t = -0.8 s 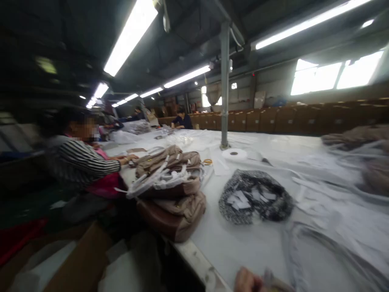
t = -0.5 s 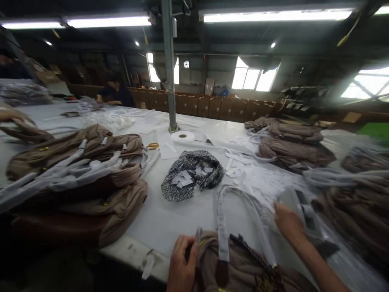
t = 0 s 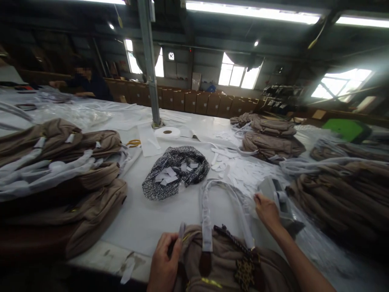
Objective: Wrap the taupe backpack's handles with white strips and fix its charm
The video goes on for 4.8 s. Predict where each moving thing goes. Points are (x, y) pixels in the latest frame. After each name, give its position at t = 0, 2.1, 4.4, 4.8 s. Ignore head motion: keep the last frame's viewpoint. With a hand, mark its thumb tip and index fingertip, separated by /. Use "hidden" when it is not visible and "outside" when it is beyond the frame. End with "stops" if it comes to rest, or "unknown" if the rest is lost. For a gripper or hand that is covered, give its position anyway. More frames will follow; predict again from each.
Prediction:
taupe backpack with charm: (228, 264) (226, 269) hidden (207, 246)
left hand: (182, 239)/(182, 242) (181, 240)/(178, 235) unknown
right hand: (256, 196)/(253, 197) (300, 238)/(296, 244) unknown

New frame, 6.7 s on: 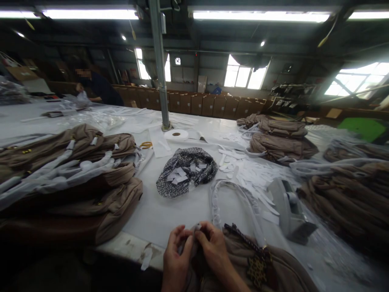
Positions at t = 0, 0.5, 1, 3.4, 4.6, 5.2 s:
left hand: (190, 235)/(186, 225) (192, 236)/(192, 234) (194, 251)/(198, 238) (196, 240)/(192, 235) (192, 237)/(196, 240) (193, 236)/(194, 241)
right hand: (198, 231)/(195, 233) (195, 229)/(194, 233) (197, 226)/(196, 228) (314, 244)/(311, 253) (197, 233)/(197, 243) (199, 237)/(199, 244)

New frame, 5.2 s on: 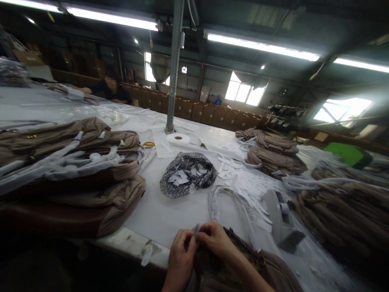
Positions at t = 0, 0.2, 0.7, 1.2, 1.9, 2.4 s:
taupe backpack with charm: (243, 269) (244, 268) (243, 269) (241, 267) (244, 268) (240, 280)
left hand: (194, 236)/(195, 241) (195, 236)/(195, 242) (194, 235)/(194, 237) (193, 236)/(195, 240) (195, 245)/(200, 235) (197, 236)/(191, 226)
right hand: (200, 237)/(199, 244) (200, 233)/(199, 239) (201, 237)/(195, 231) (199, 234)/(197, 234) (198, 230)/(198, 233) (201, 227)/(195, 228)

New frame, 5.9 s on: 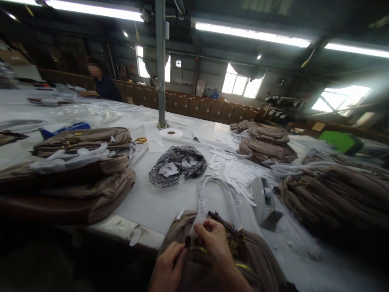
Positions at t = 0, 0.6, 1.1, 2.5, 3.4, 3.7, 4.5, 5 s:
small white wrapping strip: (196, 226) (193, 227) (188, 237) (183, 239) (181, 241) (183, 241) (187, 239) (189, 241)
left hand: (187, 249)/(190, 254) (188, 249)/(192, 253) (187, 250)/(191, 247) (187, 248)/(180, 236) (187, 247)/(181, 243) (186, 248)/(186, 247) (189, 247)/(190, 244) (189, 248)/(190, 247)
right hand: (195, 223)/(197, 229) (193, 222)/(192, 232) (190, 234)/(187, 244) (187, 243)/(179, 244) (187, 245)/(182, 245) (188, 244)/(184, 241) (192, 245)/(188, 248) (193, 244)/(190, 246)

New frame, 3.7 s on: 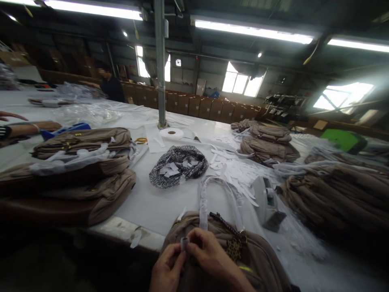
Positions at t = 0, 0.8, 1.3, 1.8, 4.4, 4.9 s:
right hand: (189, 246)/(185, 243) (193, 247)/(189, 250) (195, 245)/(191, 248) (194, 244)/(190, 248) (283, 219)/(279, 224) (283, 220)/(279, 224)

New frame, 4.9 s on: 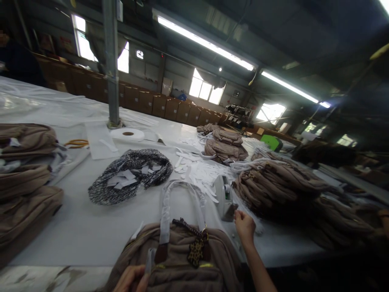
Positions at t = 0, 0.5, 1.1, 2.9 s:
taupe backpack with charm: hidden (178, 270) (175, 275) (174, 260)
right hand: (237, 210)/(234, 215) (221, 232)/(218, 235) (150, 269)/(154, 281) (168, 248)/(161, 250)

